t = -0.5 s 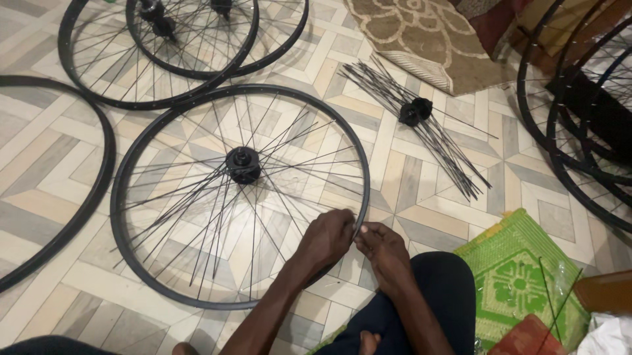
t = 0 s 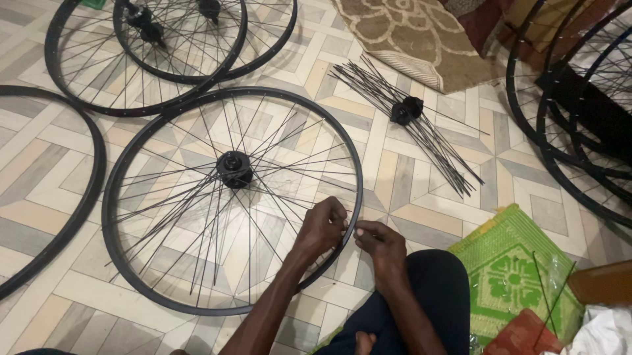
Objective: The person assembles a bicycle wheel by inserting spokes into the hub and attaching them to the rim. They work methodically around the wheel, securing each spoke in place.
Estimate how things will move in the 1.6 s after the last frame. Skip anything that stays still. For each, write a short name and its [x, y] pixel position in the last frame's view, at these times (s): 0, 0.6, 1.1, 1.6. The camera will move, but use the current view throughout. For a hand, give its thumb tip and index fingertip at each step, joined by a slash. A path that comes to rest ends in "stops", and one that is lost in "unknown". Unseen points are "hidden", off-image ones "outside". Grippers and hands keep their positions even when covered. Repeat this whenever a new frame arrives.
left hand: [337, 219]/[340, 218] [338, 220]/[335, 221] [340, 222]/[336, 221] [348, 223]/[348, 208]

